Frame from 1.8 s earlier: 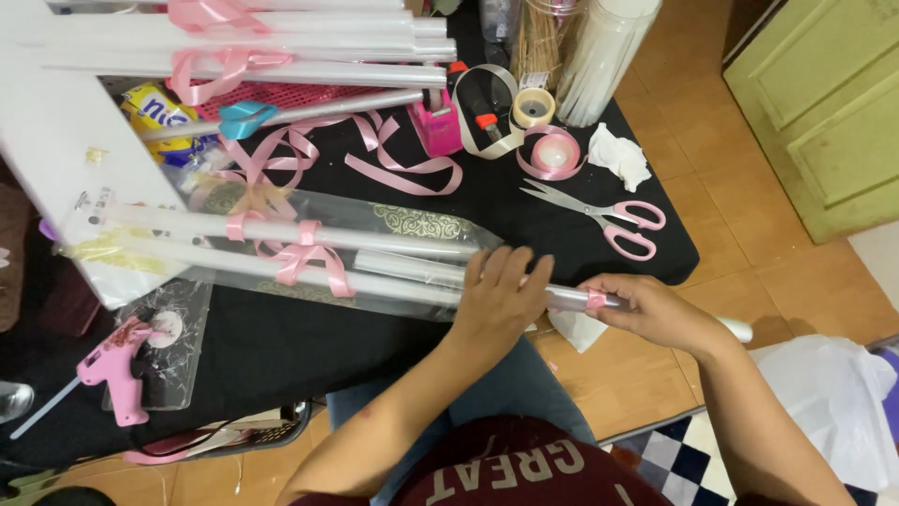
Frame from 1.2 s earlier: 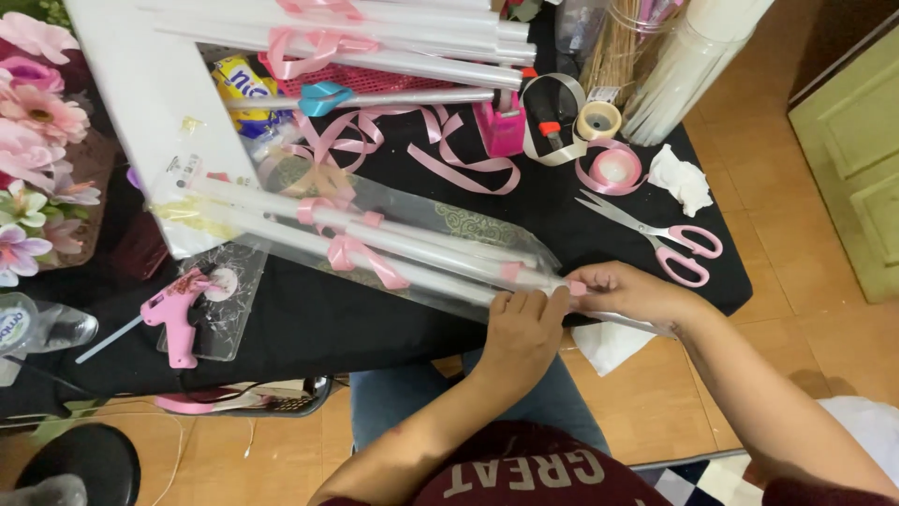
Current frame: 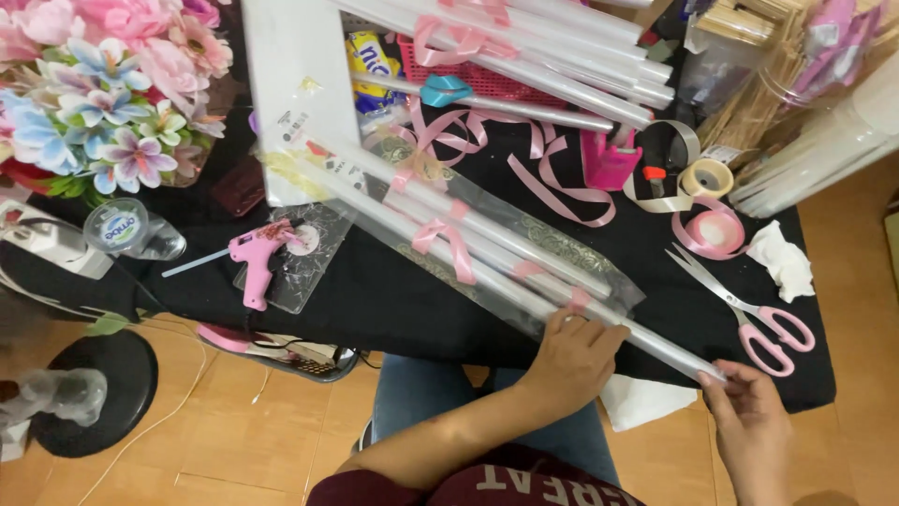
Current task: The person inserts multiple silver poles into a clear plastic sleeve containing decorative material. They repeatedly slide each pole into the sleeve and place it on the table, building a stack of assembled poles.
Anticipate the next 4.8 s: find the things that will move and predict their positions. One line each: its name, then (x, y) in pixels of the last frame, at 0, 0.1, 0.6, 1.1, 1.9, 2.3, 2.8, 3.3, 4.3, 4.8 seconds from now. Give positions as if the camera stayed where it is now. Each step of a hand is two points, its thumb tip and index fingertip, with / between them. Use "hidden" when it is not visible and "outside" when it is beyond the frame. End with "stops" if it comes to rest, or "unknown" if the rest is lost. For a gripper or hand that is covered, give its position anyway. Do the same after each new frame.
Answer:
silver pole with pink ribbon: (523, 267) (497, 255) (450, 234) (455, 237) (423, 243) (415, 236) stops
silver pole with pink ribbon: hidden hidden hidden hidden hidden (486, 10) outside (451, 167) (467, 199) (549, 281)
clear plastic sleeve with gold pattern: (449, 236) (447, 242) (426, 236) (438, 246) (422, 240) stops
left hand: (598, 340)/(623, 335) (602, 343)/(624, 332) (584, 327)/(603, 323) (586, 339)/(606, 336) (587, 351)/(593, 335) (530, 339)/(535, 340) (501, 296)/(507, 279) (553, 267)/(478, 211) (495, 232)/(495, 219) (577, 304)/(579, 283)
right hand: (706, 378)/(718, 366) (673, 359)/(693, 356) (609, 336)/(615, 303) (630, 323)/(616, 315) (622, 302)/(602, 298) (584, 96)/(582, 56) (618, 48)/(605, 8) (604, 286)/(581, 260) (648, 299)/(627, 284) (601, 346)/(603, 296)

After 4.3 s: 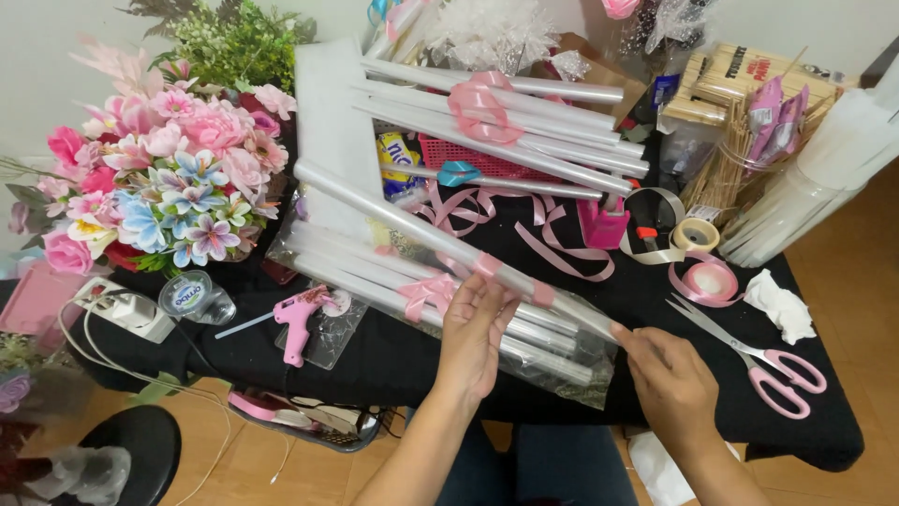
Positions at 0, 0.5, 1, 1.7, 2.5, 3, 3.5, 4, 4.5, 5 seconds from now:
silver pole with pink ribbon: (471, 259) (547, 328) (747, 373) (745, 426) (586, 345) (578, 353) (584, 329) (581, 329) (482, 295) (458, 283)
left hand: (496, 285)/(496, 275) (576, 349)/(577, 331) (631, 386)/(583, 353) (610, 349)/(609, 349) (621, 354)/(614, 360) (626, 350)/(616, 354) (619, 350)/(609, 354) (612, 352)/(610, 358) (620, 364)/(616, 365) (614, 367)/(610, 369)
right hand: (641, 342)/(618, 328) (602, 388)/(598, 339) (821, 446)/(803, 402) (825, 492)/(796, 449) (615, 363)/(619, 350) (599, 377)/(604, 368) (606, 346)/(599, 342) (731, 405)/(743, 380) (652, 362)/(665, 356) (645, 345)/(640, 343)

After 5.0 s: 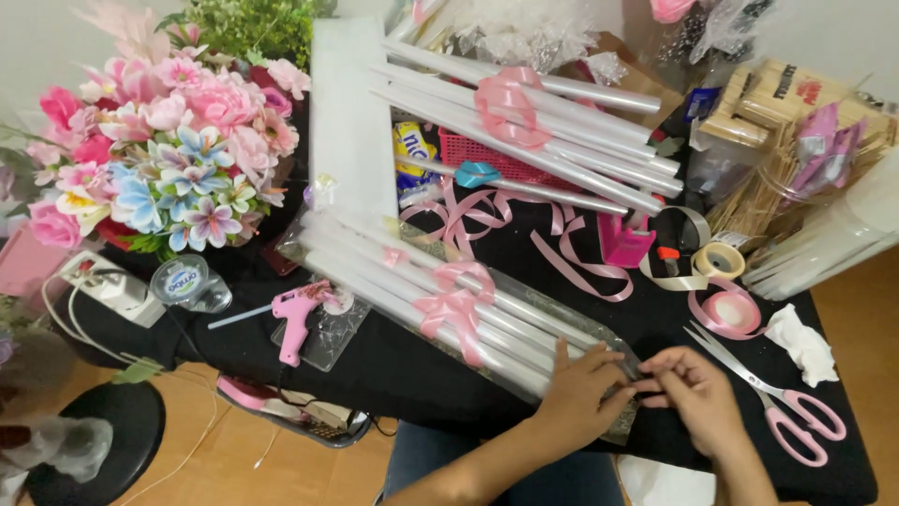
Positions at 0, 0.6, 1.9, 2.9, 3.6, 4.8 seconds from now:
silver pole with pink ribbon: (523, 112) (511, 105) (515, 270) (842, 454) (762, 463) (608, 341)
left hand: (629, 392)/(624, 393) (587, 399)/(585, 401) (555, 307)/(555, 277) (658, 411)/(621, 375) (662, 377)/(655, 376) (632, 377)/(606, 332)
right hand: (659, 369)/(654, 366) (599, 151)/(596, 128) (685, 367)/(672, 353) outside outside/(819, 496) (732, 431)/(753, 393)

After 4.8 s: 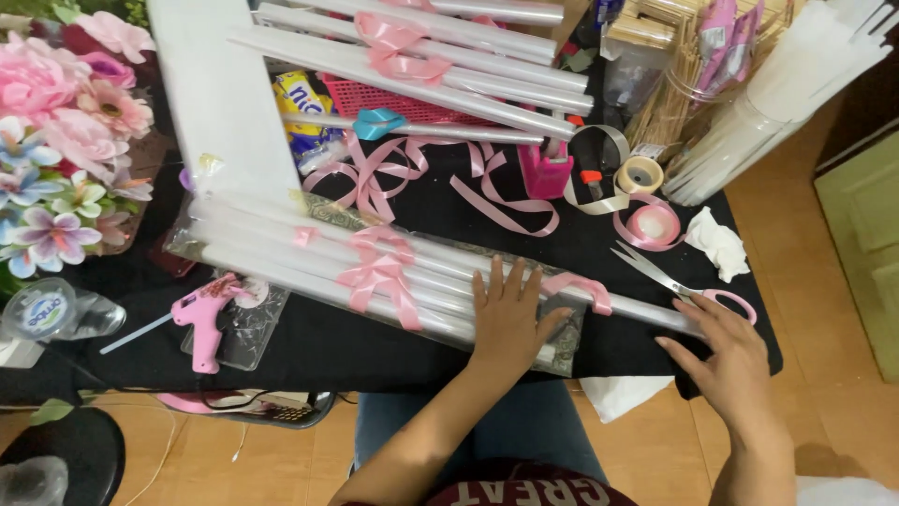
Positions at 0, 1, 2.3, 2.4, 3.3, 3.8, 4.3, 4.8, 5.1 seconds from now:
silver pole with pink ribbon: (541, 278) (449, 252) (405, 235) (405, 235) (405, 235) hidden hidden hidden hidden
silver pole with pink ribbon: (421, 73) (421, 73) (415, 61) (414, 60) (417, 177) (458, 252) (507, 277) (524, 300) (563, 321)
left hand: (566, 310)/(538, 270) (579, 339)/(577, 285) (433, 305)/(443, 296) (434, 302)/(443, 294) (454, 245)/(445, 240) (474, 260)/(463, 272) (513, 281)/(496, 291) (539, 304)/(525, 289) (587, 340)/(580, 331)
right hand: (662, 341)/(678, 302) (592, 309)/(606, 292) (515, 117)/(500, 95) (512, 115)/(498, 89) (592, 275)/(576, 250) (597, 306)/(592, 281) (598, 309)/(589, 291) (567, 343)/(567, 303) (602, 366)/(593, 318)

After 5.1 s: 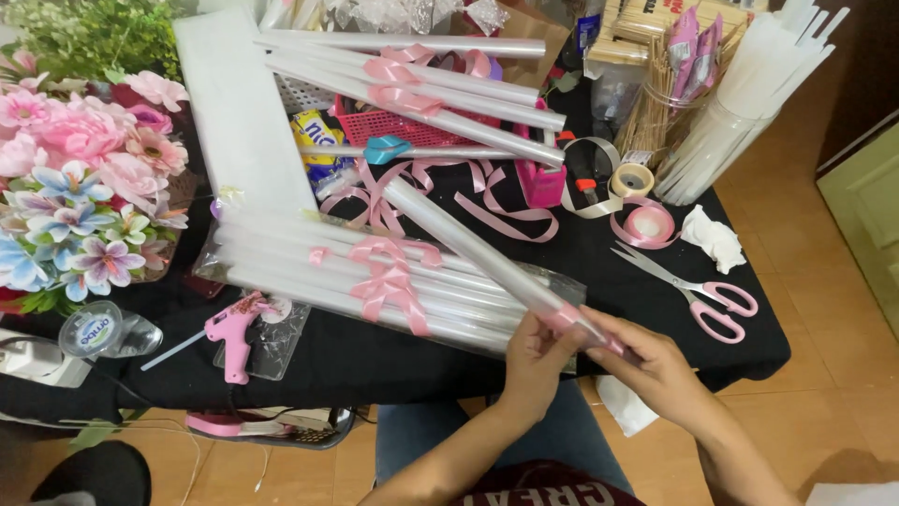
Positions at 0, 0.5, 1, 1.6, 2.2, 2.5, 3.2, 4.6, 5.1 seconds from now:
silver pole with pink ribbon: (548, 305) (740, 334) (747, 371) (624, 333) (605, 342) (553, 333) (520, 326) (439, 285) (422, 278)
clear plastic sleeve with gold pattern: (393, 284) (387, 285) (386, 285) (406, 293) (422, 297) (416, 295) stops
left hand: (579, 330)/(572, 323) (619, 368)/(572, 300) (554, 318)/(570, 279) (590, 334)/(603, 293) (471, 286)/(441, 256) (476, 296)/(446, 258) (476, 301)/(446, 270) (589, 342)/(592, 321) (586, 347)/(591, 321)
right hand: (596, 355)/(584, 311) (814, 391)/(798, 344) (833, 421)/(799, 387) (652, 348)/(626, 320) (654, 357)/(633, 339) (604, 349)/(589, 332) (633, 365)/(624, 321) (616, 343)/(620, 322) (602, 334)/(596, 329)

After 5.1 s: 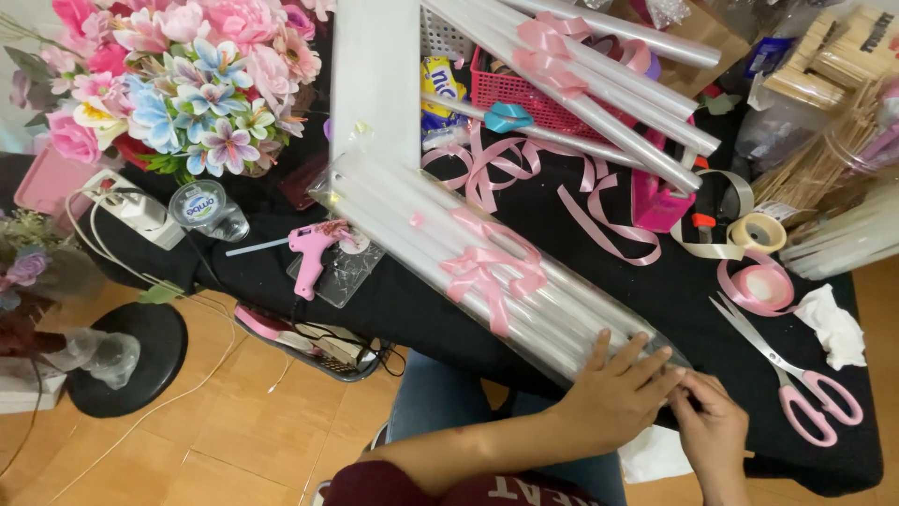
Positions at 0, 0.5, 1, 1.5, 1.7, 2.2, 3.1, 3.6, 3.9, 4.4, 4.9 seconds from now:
silver pole with pink ribbon: (520, 267) (513, 245) (513, 245) (513, 245) hidden hidden hidden hidden hidden hidden hidden
silver pole with pink ribbon: (562, 84) (562, 84) (549, 75) (586, 144) (573, 141) (571, 237) (641, 236) (613, 301) (602, 303) (605, 305) (773, 389)
silver pole with pink ribbon: (579, 67) (579, 67) (579, 67) (598, 125) (554, 165) (554, 213) (572, 221) stops
left hand: (661, 395)/(678, 371) (507, 301)/(502, 274) (484, 291)/(480, 270) (493, 271)/(489, 241) (550, 251)/(526, 212) (564, 236)/(570, 224) (606, 298)/(600, 299) (596, 297)/(585, 302) (613, 330)/(604, 321) (607, 322)/(600, 317) (665, 421)/(639, 351)
right hand: (672, 385)/(668, 377) (739, 359)/(711, 337) (635, 160)/(635, 115) (667, 236)/(649, 192) (677, 249)/(664, 210) (656, 309)/(674, 269) (664, 337)/(672, 277) (653, 327)/(639, 309) (641, 380)/(649, 318) (618, 365)/(644, 316) (804, 471)/(809, 422)

